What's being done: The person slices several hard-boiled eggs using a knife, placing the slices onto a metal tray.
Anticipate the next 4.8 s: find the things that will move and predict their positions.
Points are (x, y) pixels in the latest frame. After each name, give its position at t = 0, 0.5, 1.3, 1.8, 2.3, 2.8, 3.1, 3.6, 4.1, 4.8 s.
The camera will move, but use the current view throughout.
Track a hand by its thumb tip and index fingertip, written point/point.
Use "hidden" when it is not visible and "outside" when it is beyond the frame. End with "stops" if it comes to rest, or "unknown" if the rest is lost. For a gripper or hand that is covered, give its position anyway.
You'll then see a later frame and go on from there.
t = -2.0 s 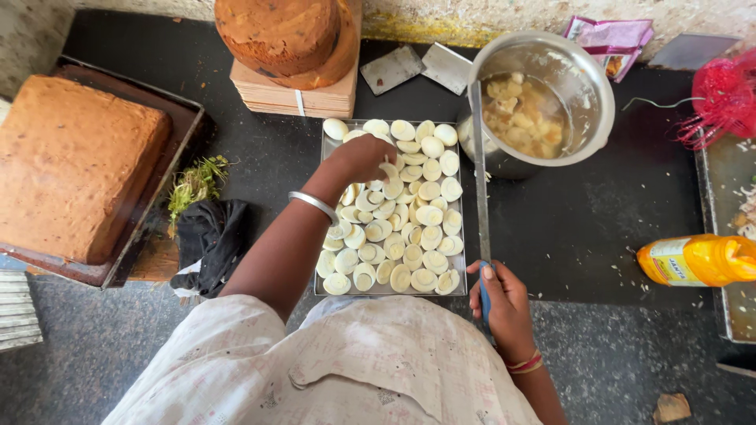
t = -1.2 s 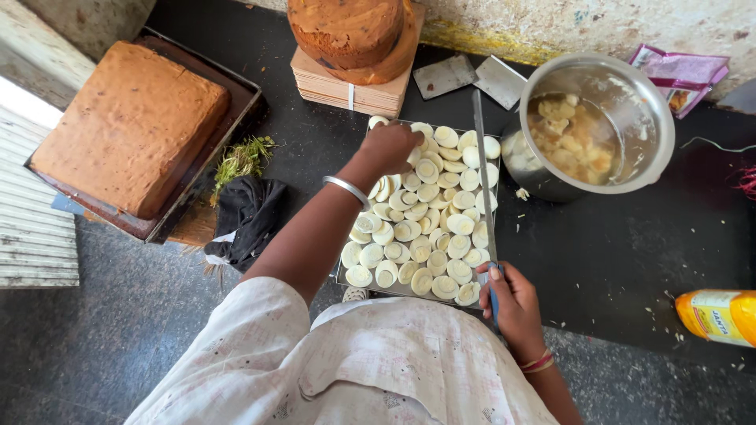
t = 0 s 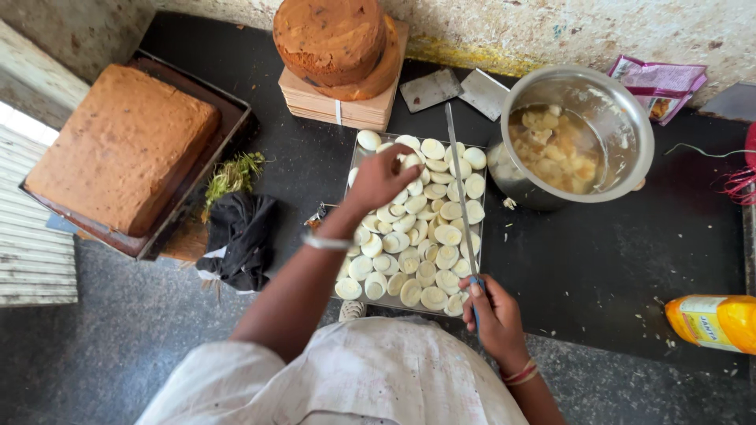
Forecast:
long knife with blue handle: (464, 216) (466, 174) (476, 174) (466, 177) (463, 179) (455, 200) (449, 212) (462, 207) (460, 215) (448, 214)
peeled boiled egg: (410, 163) (455, 204) (459, 223) (453, 222) (451, 216) (441, 195) (429, 170) (449, 219) (450, 221) (444, 220)
left hand: (424, 177)/(412, 159) (439, 190)/(461, 188) (453, 207)/(463, 221) (446, 205)/(454, 220) (450, 203)/(462, 207) (436, 175)/(450, 189) (421, 148)/(444, 166) (457, 208)/(465, 213) (424, 193)/(472, 207) (432, 193)/(460, 204)
right hand: (473, 284)/(460, 288) (462, 272)/(457, 273) (469, 282)/(461, 284) (461, 281)/(456, 282) (461, 279)/(456, 284) (459, 287)/(454, 293) (459, 297)/(453, 302) (465, 291)/(458, 300) (460, 292)/(456, 303) (456, 285)/(455, 297)

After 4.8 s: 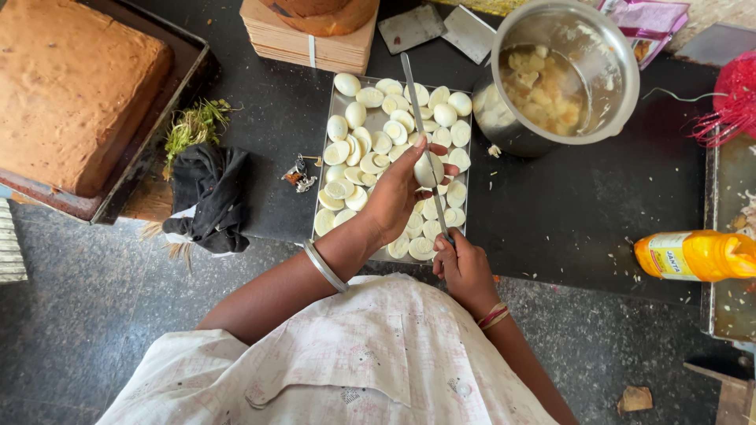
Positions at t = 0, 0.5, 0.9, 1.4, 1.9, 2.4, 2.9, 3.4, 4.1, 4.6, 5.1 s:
long knife with blue handle: (430, 165) (416, 177) (451, 165) (455, 173) (457, 175) (441, 170) (449, 167) (445, 164) (450, 147) (443, 167) (445, 168)
peeled boiled egg: (429, 170) (413, 172) (394, 168) (372, 108) (354, 106) hidden hidden hidden hidden hidden hidden
peeled boiled egg: (356, 114) (356, 114) (356, 114) hidden hidden hidden hidden (400, 99) (441, 155) (428, 150) (441, 176)
left hand: (418, 140)/(446, 153) (406, 143)/(430, 159) (385, 138)/(408, 144) (380, 107)/(387, 93) (355, 109)/(342, 92) (379, 120)/(381, 103) (361, 123)/(360, 101) (390, 109)/(397, 92) (433, 166)/(442, 132) (424, 160)/(432, 125) (437, 186)/(447, 163)
right hand: (439, 238)/(436, 250) (434, 240)/(435, 255) (457, 235)/(447, 249) (460, 237)/(448, 252) (462, 238)/(450, 253) (453, 233)/(442, 249) (457, 229)/(445, 245) (456, 233)/(444, 248) (454, 230)/(441, 241) (452, 241)/(439, 255) (451, 236)/(440, 251)

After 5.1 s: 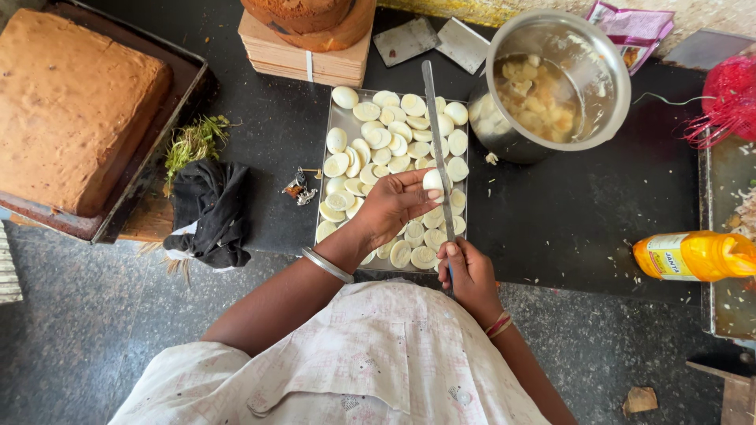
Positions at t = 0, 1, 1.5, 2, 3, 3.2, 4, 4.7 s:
long knife with blue handle: (441, 177) (421, 179) (413, 180) (407, 178) (466, 167) (475, 162) (469, 161) (479, 166)
peeled boiled egg: (436, 185) (422, 191) (416, 189) (410, 188) (429, 188) (414, 165) (350, 101) (381, 106)
left hand: (434, 195)/(441, 172) (428, 192)/(427, 180) (421, 190)/(422, 181) (415, 189)/(417, 178) (427, 190)/(435, 182) (407, 163)/(413, 157) (353, 118)/(348, 121) (375, 117)/(384, 98)
right hand: (450, 244)/(440, 259) (439, 244)/(435, 258) (435, 238)/(435, 254) (431, 234)/(433, 250) (472, 234)/(458, 249) (478, 230)/(463, 244) (471, 228)/(458, 239) (481, 229)/(462, 240)

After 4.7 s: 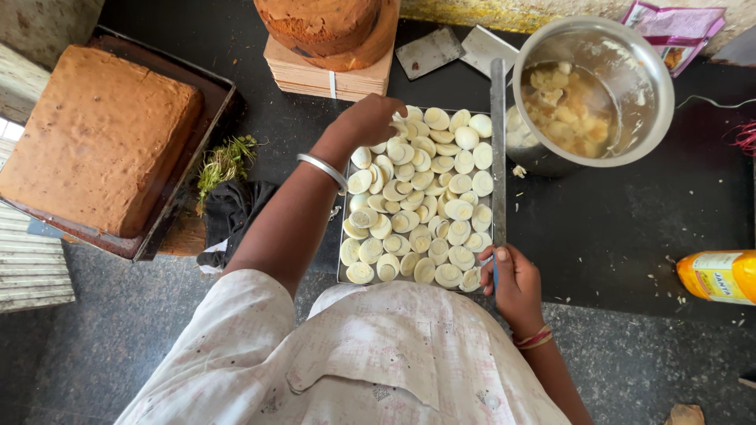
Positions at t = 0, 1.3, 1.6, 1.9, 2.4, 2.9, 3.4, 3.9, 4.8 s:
long knife with blue handle: (499, 183) (515, 192) (508, 192) (477, 189) (443, 181) (428, 187) (428, 201) (436, 203) (426, 208)
peeled boiled egg: (361, 156) (355, 160) (354, 160) (418, 203) (439, 204) (412, 169) (407, 178) (433, 212) (400, 237)
left hand: (394, 133)/(403, 115) (349, 175)/(360, 149) (353, 174)/(361, 146) (414, 202)/(413, 175) (428, 197)/(439, 198) (401, 162)/(409, 155) (404, 176)/(410, 160) (431, 212)/(436, 196) (413, 213)/(424, 217)
right hand: (501, 248)/(481, 258) (513, 256)/(490, 269) (510, 258)/(488, 271) (488, 252)/(472, 265) (464, 250)/(452, 265) (459, 256)/(451, 271) (461, 272)/(455, 285) stops

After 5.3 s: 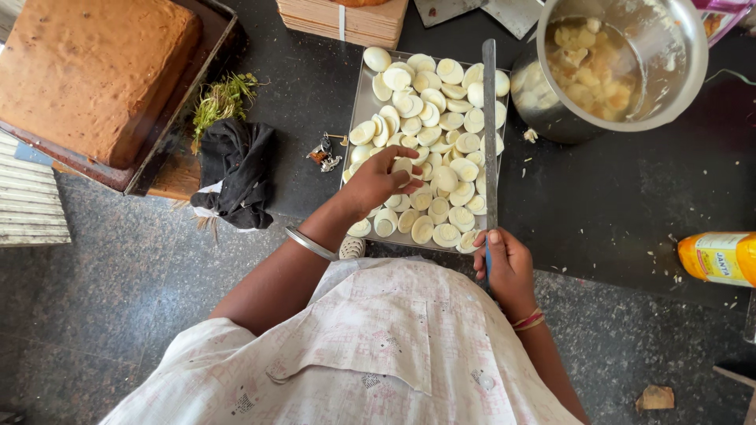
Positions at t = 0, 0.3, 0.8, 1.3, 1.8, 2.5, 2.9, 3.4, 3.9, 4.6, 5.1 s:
long knife with blue handle: (490, 163) (483, 164) (494, 161) (499, 158) (503, 156) (475, 166) (443, 162) (457, 164) (460, 152) (447, 138) (465, 143)
peeled boiled egg: (377, 58) (377, 58) (377, 58) (377, 58) (378, 60) (384, 78) (376, 116) (332, 123) (353, 122) (428, 140) (450, 166)
left hand: (408, 174)/(417, 156) (413, 189)/(426, 171) (409, 182)/(430, 152) (362, 71)/(359, 69) (364, 79)/(386, 52) (384, 82)/(386, 74) (358, 117)/(392, 108) (317, 132)/(347, 109) (336, 127)/(369, 106) (422, 142)/(439, 122) (448, 163)/(463, 148)
right hand: (492, 230)/(476, 246) (489, 231)/(475, 248) (495, 224)/(479, 241) (498, 220)/(480, 234) (505, 219)/(485, 231) (485, 228)/(469, 241) (454, 195)/(444, 214) (471, 198)/(459, 216) (472, 193)/(460, 207) (457, 219)/(447, 229) (474, 223)/(460, 233)

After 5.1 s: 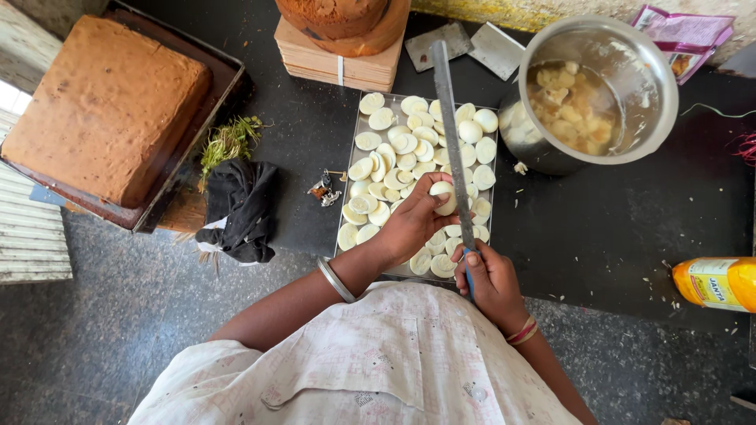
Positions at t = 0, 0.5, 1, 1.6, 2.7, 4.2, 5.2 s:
long knife with blue handle: (457, 175) (432, 184) (417, 198) (435, 187) (427, 184) (476, 190) (486, 201)
peeled boiled egg: (443, 197) (414, 161) (383, 142) (436, 199) (433, 200) (421, 179) (354, 108)
left hand: (442, 194)/(455, 180) (409, 159)/(424, 143) (375, 139)/(392, 124) (428, 197)/(450, 188) (420, 205)/(450, 185) (412, 186)/(417, 168) (362, 113)/(353, 98)
right hand: (469, 251)/(456, 261) (458, 255)/(449, 266) (449, 258)/(442, 273) (452, 254)/(446, 268) (447, 244)/(442, 258) (489, 258)/(473, 266) (492, 263)/(473, 275)

